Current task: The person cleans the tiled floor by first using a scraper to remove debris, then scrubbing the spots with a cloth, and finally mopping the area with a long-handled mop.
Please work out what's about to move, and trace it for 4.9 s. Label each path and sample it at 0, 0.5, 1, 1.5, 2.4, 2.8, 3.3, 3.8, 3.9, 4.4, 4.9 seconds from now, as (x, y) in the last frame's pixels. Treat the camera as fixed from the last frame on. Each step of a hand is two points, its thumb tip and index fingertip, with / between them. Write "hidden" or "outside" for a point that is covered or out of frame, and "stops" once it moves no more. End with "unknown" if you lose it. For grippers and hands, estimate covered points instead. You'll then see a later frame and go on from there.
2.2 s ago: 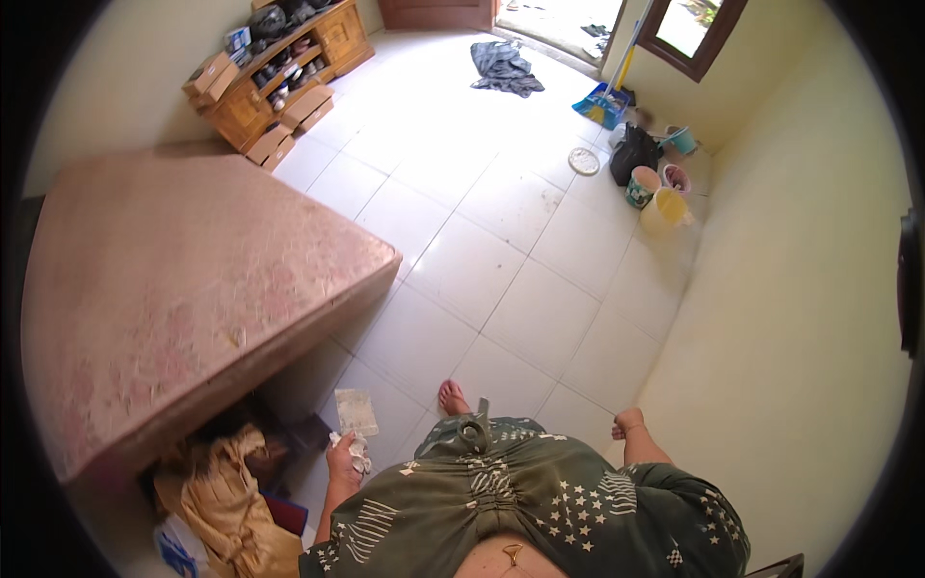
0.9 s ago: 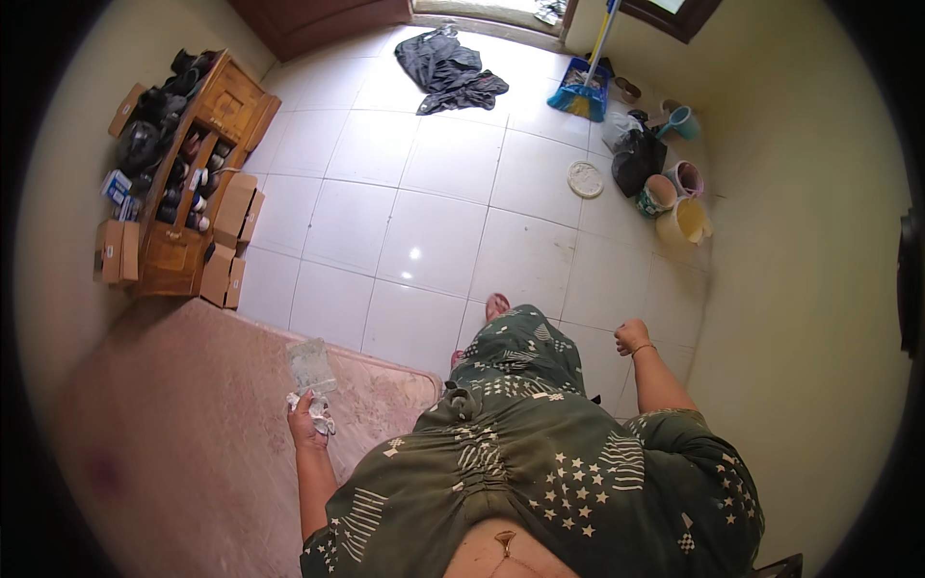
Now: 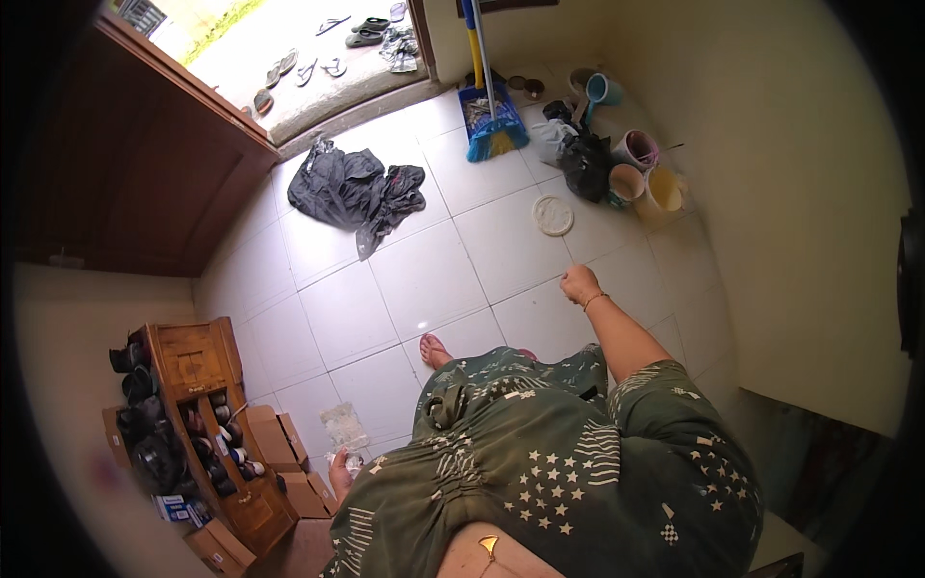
flat rectangular scraper: (344, 426) (321, 235) (368, 162) (354, 102) (381, 88) (446, 85) (531, 153) (643, 195) (656, 194) (621, 234) (620, 284)
crumpled white tissue: (351, 462) (304, 277) (336, 186) (323, 109) (351, 92) (408, 80) (490, 136) (612, 170) (626, 172) (596, 226) (604, 277)
long-handled blue broom: (483, 58) (483, 58) (483, 58) (471, 34) (570, 205) (443, 297) (531, 484) (549, 490) (559, 494) (583, 529) (560, 522)
left hand: (344, 445)/(348, 447) (306, 255)/(304, 258) (342, 170)/(340, 174) (333, 104)/(331, 107) (355, 94)/(360, 94) (426, 74)/(422, 80) (515, 135)/(511, 139) (632, 174)/(627, 176) (646, 179)/(640, 180) (613, 220)/(608, 224) (621, 272)/(610, 275)
right hand: (570, 280)/(570, 286) (582, 341)/(579, 345) (509, 129)/(507, 131) (497, 33)/(495, 47) (541, 111)/(536, 115) (461, 253)/(454, 256) (561, 481)/(550, 478) (580, 483)/(577, 486) (579, 494)/(576, 498) (602, 527)/(598, 532) (566, 522)/(572, 528)

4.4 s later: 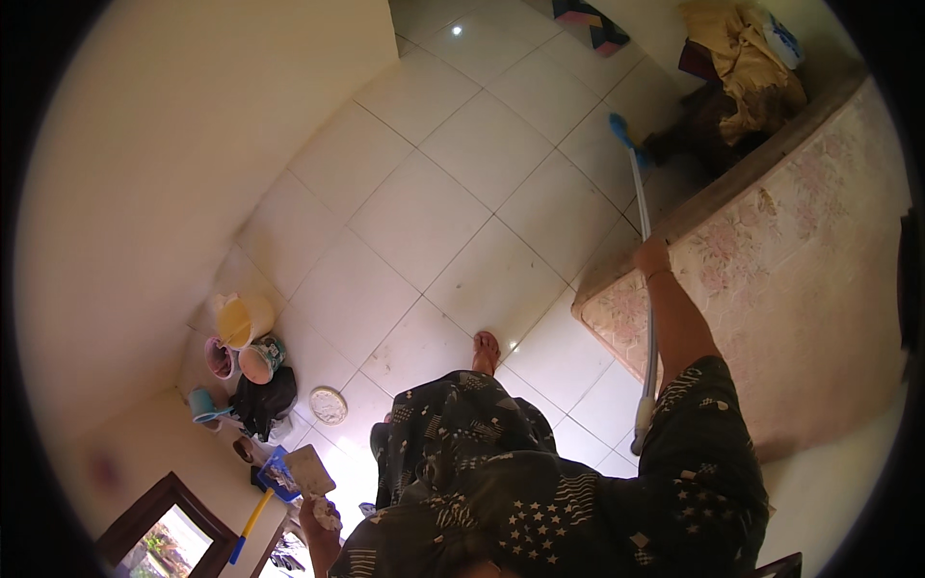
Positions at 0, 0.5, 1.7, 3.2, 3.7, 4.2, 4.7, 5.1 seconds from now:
flat rectangular scraper: (309, 471) (348, 443) (316, 414) (343, 550) (354, 552) (369, 563) (348, 565) (299, 567)
crumpled white tissue: (325, 513) (355, 490) (321, 459) (365, 576) (372, 576) outside outside outside
long-handled blue broom: (646, 246) (639, 270) (555, 428) (458, 450) (572, 410) (532, 506) (469, 429) (423, 482)
left hand: (308, 497)/(314, 496) (338, 468)/(348, 468) (309, 441)/(314, 441) (351, 569)/(354, 564) (357, 570)/(362, 565) outside/(376, 575) outside outside
right hand: (641, 248)/(649, 245) (640, 304)/(648, 282) (585, 485)/(586, 458) (496, 485)/(488, 464) (577, 427)/(579, 411) (550, 533)/(549, 512) (469, 447)/(468, 428) (458, 513)/(449, 496)

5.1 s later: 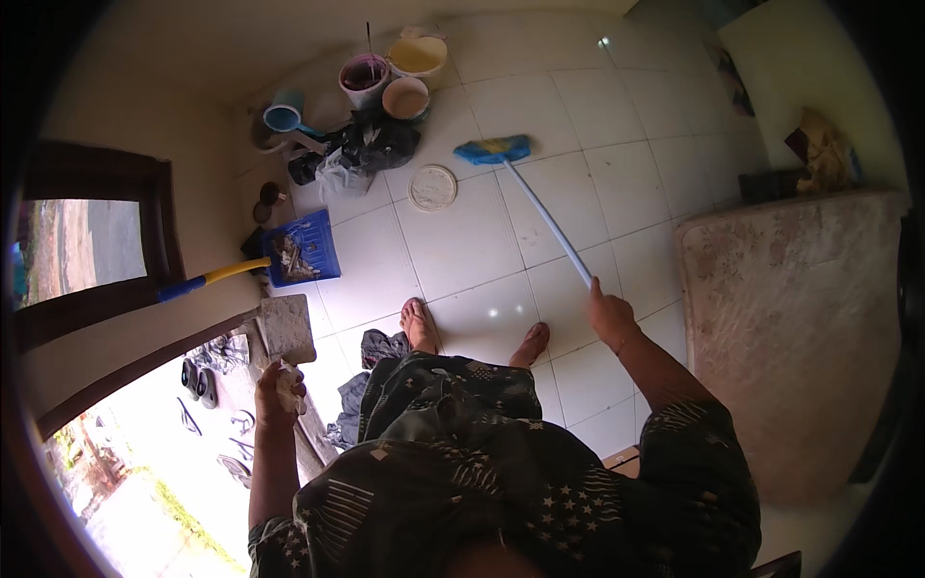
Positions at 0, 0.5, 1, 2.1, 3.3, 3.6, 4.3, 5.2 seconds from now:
flat rectangular scraper: (288, 328) (292, 304) (284, 296) (308, 330) (192, 316) (201, 311) (215, 300) (281, 313)
crumpled white tissue: (289, 387) (289, 358) (281, 354) (306, 390) (195, 364) (201, 356) (213, 349) (273, 370)
long-handled blue broom: (572, 257) (547, 343) (523, 304) (626, 348) (368, 338) (449, 350) (567, 366) (622, 281)
left hand: (276, 363)/(284, 363) (277, 336)/(286, 335) (267, 329)/(277, 329) (291, 362)/(302, 361) (183, 346)/(192, 340) (190, 337)/(200, 333) (201, 327)/(210, 323) (263, 336)/(274, 339)
right hand: (600, 305)/(599, 279) (586, 425)/(586, 388) (544, 369)/(548, 334) (622, 380)/(627, 373) (406, 427)/(408, 397) (452, 408)/(465, 392) (565, 423)/(572, 410) (614, 316)/(630, 296)

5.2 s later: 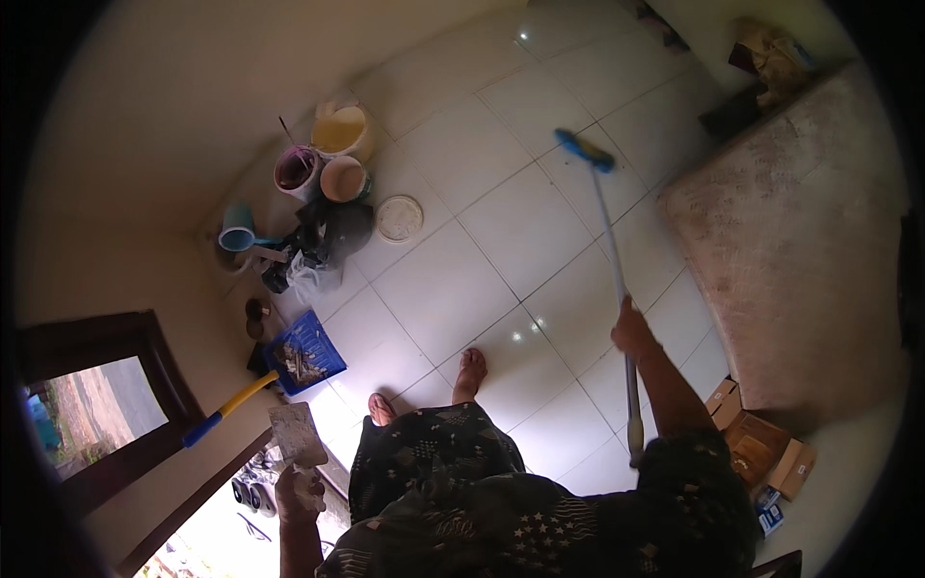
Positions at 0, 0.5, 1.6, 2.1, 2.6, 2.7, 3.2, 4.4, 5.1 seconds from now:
flat rectangular scraper: (298, 435) (265, 400) (274, 413) (367, 400) (323, 414) (338, 420) (400, 393) (572, 192) (593, 174)
crumpled white tissue: (308, 487) (269, 452) (275, 465) (346, 456) (313, 468) (328, 474) (388, 455) (587, 235) (605, 197)
long-handled blue broom: (620, 289) (578, 444) (671, 501) (597, 552) (691, 464) (706, 438) (640, 436) (674, 153) (617, 141)
left hand: (288, 461)/(299, 459) (251, 431)/(264, 424) (259, 441)/(275, 437) (337, 431)/(350, 425) (303, 444)/(312, 441) (315, 451)/(321, 448) (379, 424)/(388, 420) (573, 213)/(577, 216) (597, 185)/(598, 189)
right hand: (622, 328)/(633, 300) (591, 504)/(598, 482) (653, 523)/(657, 519) outside/(576, 574) (671, 471)/(675, 469) (683, 443)/(687, 443) (638, 483)/(639, 460) (735, 223)/(720, 213) (643, 179)/(644, 178)

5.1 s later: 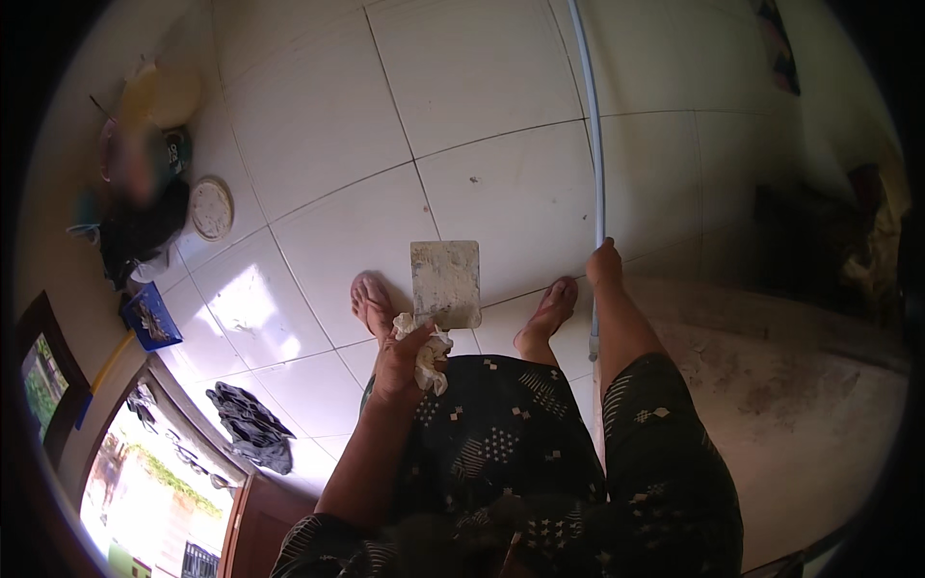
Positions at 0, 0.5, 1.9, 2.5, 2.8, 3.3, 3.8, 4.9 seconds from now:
flat rectangular scraper: (445, 283) (497, 279) (501, 218) (475, 199) (480, 181) (493, 165) (470, 183) (484, 177)
crumpled white tissue: (428, 355) (463, 332) (459, 341) (455, 338) (451, 336) stops
long-handled blue broom: (598, 166) (570, 127) stops
left hand: (428, 322)/(435, 321) (468, 309)/(469, 305) (472, 328)/(469, 318) (469, 326)/(468, 318) (466, 325)/(464, 320) stops
right hand: (601, 250)/(606, 246) (503, 245)/(498, 249) (504, 240)/(500, 227) (480, 211)/(472, 199) (489, 194)/(478, 181) (489, 182)/(482, 168) (475, 195)/(463, 183) (500, 175)/(505, 168)

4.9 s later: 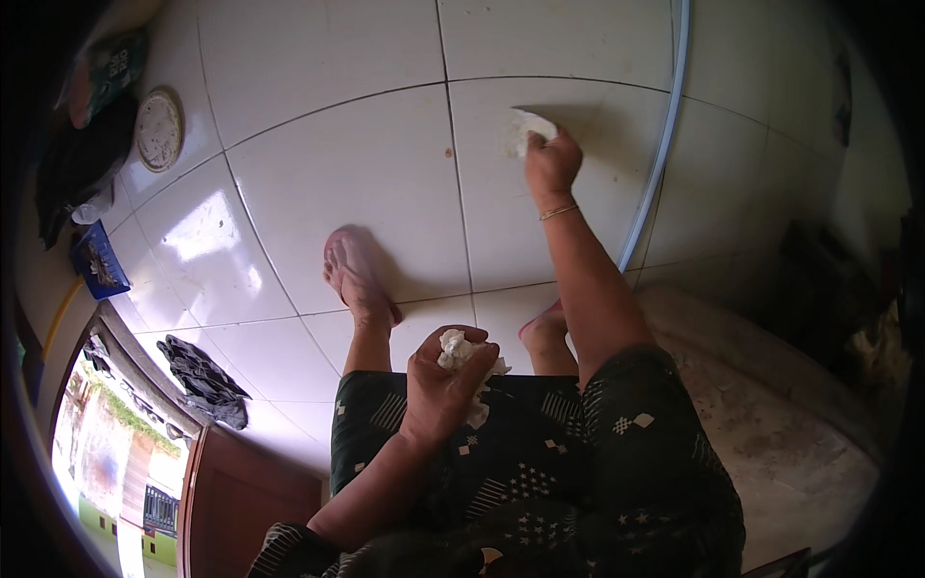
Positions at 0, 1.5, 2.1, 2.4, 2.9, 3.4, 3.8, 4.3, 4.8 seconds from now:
flat rectangular scraper: (529, 130) (523, 126) (572, 131) (542, 129) (452, 126) (440, 166) (447, 156) (511, 235) (534, 130)
crumpled white tissue: (462, 357) (462, 359) (447, 360) (451, 365) (428, 357) (425, 358) (425, 358) (434, 357) (467, 353)
left hand: (494, 351)/(485, 341) (494, 356)/(488, 347) (479, 354)/(473, 345) (484, 361)/(477, 350) (460, 351)/(455, 341) (454, 351)/(451, 343) (456, 351)/(451, 342) (466, 351)/(460, 342) (496, 348)/(488, 340)
right hand: (551, 133)/(559, 125) (520, 133)/(527, 121) (572, 132)/(577, 127) (534, 130)/(535, 123) (450, 152)/(438, 129) (441, 185)/(430, 168) (446, 179)/(434, 165) (518, 246)/(503, 230) (531, 147)/(522, 128)

